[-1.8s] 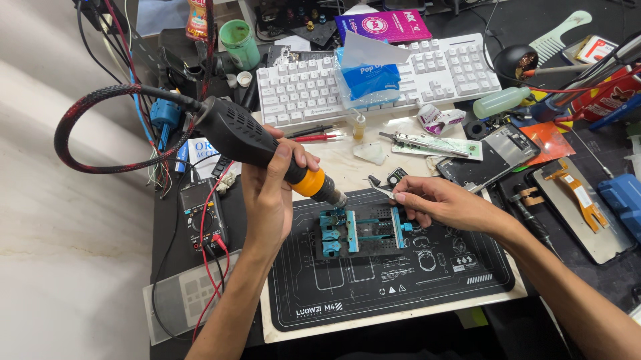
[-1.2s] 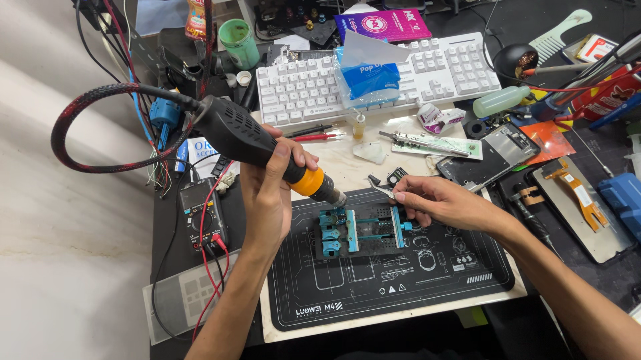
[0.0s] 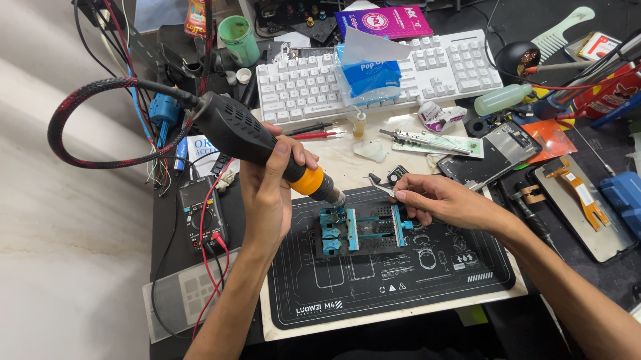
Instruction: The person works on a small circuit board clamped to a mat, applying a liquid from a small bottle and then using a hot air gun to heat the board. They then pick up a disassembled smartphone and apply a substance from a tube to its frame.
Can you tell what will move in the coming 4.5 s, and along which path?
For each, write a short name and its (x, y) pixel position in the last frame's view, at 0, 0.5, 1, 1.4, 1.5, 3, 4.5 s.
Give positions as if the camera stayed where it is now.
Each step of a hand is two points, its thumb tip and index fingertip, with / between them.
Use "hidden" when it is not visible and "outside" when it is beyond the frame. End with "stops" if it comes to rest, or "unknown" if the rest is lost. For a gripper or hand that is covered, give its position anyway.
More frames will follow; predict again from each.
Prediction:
black and orange hot air gun: (262, 146) (262, 147) (262, 148) (256, 147) (255, 148) (250, 146) (153, 148)
curved metal tweezers: (394, 194) (394, 195) (394, 201) (382, 209) (382, 209) (381, 210) (376, 210)
left hand: (283, 147)/(281, 132) (284, 147)/(281, 133) (281, 147)/(279, 132) (275, 144)/(273, 131) (275, 145)/(273, 131) (268, 143)/(266, 130) (174, 137)/(178, 124)
right hand: (400, 195)/(398, 206) (399, 196)/(398, 207) (397, 204)/(396, 211) (388, 211)/(392, 209) (386, 213)/(391, 210) (383, 210)/(385, 213) (380, 215)/(376, 212)

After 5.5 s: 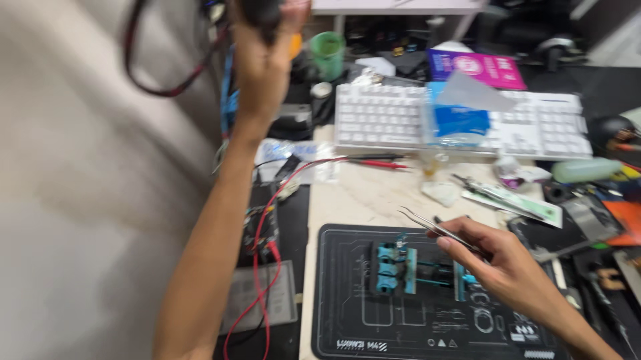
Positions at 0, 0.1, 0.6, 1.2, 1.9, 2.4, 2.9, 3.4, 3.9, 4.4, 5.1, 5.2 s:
black and orange hot air gun: (266, 16) (271, 12) (276, 31) (274, 43) (274, 35) stops
curved metal tweezers: (441, 231) (448, 229) (470, 224) (450, 260) (433, 246) (400, 195) (474, 190) (559, 152) (558, 150) (566, 148) (567, 151) (571, 147)
blue and black clamp with circuit board: (421, 272) (421, 272) (421, 272) (421, 272) (401, 249) (371, 199) stops
crumpled purple and white tube: (517, 174) (517, 174) (517, 174) (517, 174) (517, 174) (517, 174) (517, 174) (517, 174) (522, 166) (526, 171) (489, 226) (486, 229)
left hand: (292, 14)/(282, 6) (295, 10)/outside (299, 15)/(281, 7) (294, 33)/(274, 24) (294, 61)/(274, 41) (296, 65)/(275, 42) (297, 88)/(256, 60) (470, 190)/(481, 175) (519, 192)/(545, 175) (527, 187)/(530, 180) (488, 251)/(505, 236) (485, 255)/(503, 238)
right hand: (443, 247)/(437, 244) (450, 242)/(443, 243) (470, 238)/(458, 236) (437, 309)/(438, 238) (411, 289)/(417, 218) (379, 233)/(389, 175) (465, 197)/(465, 176) (566, 166)/(570, 136) (566, 163)/(567, 133) (571, 160)/(568, 129) stops

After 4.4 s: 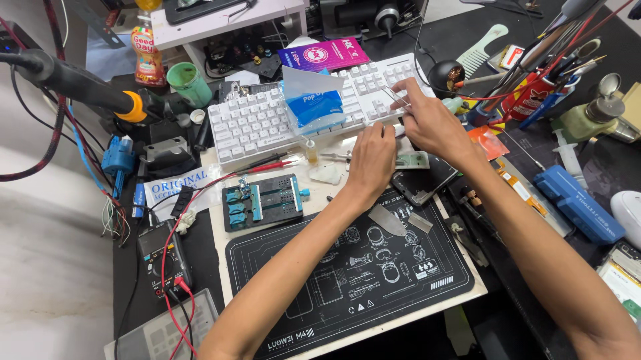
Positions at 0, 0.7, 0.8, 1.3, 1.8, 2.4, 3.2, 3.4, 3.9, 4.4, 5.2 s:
curved metal tweezers: (403, 103) (405, 104) (407, 100) (409, 104) (392, 125) (371, 135) (364, 127) (373, 123) (391, 106) (395, 122) (404, 144)
crumpled purple and white tube: (394, 130) (376, 188) (375, 192) (373, 194) (372, 195) (372, 194) (372, 192) (372, 191) (371, 192) stops
left hand: (392, 145)/(390, 138) (372, 212)/(379, 195) (371, 217)/(378, 197) (368, 219)/(375, 198) (366, 219)/(374, 197) (366, 218)/(374, 196) (369, 217)/(374, 195) stops
right hand: (410, 112)/(398, 87) (407, 110)/(397, 90) (408, 109)/(399, 90) (407, 109)/(396, 95) (383, 127)/(378, 114) (368, 123)/(374, 120) (367, 122)/(373, 114) (370, 116)/(379, 106) (376, 120)/(371, 124) (389, 141)/(375, 141) (394, 153)/(401, 157)

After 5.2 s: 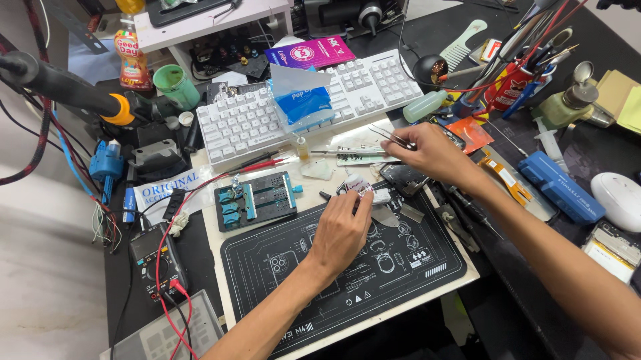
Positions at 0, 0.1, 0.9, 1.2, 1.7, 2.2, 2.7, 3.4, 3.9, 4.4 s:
curved metal tweezers: (396, 140) (395, 138) (388, 126) (379, 133) (370, 136) stops
crumpled purple and white tube: (363, 189) (363, 189) (363, 189) (363, 189) (367, 191) (370, 192) (372, 192) (405, 213) (410, 212) (489, 200)
left hand: (368, 211)/(368, 190) (368, 210)/(368, 190) (368, 209)/(369, 190) (368, 210)/(369, 190) (358, 215)/(371, 194) (358, 216)/(375, 197) (362, 215)/(376, 199) (380, 232)/(401, 222) (384, 227)/(412, 218) (467, 219)/(497, 205)
right hand: (387, 146)/(393, 151) (388, 146)/(387, 143) (377, 145)/(382, 134) (376, 137)/(378, 127) (371, 140)/(368, 130) (369, 163)/(364, 153) (376, 159)/(376, 163) (426, 173)/(422, 182) (491, 220)/(493, 212) (505, 202)/(484, 188)

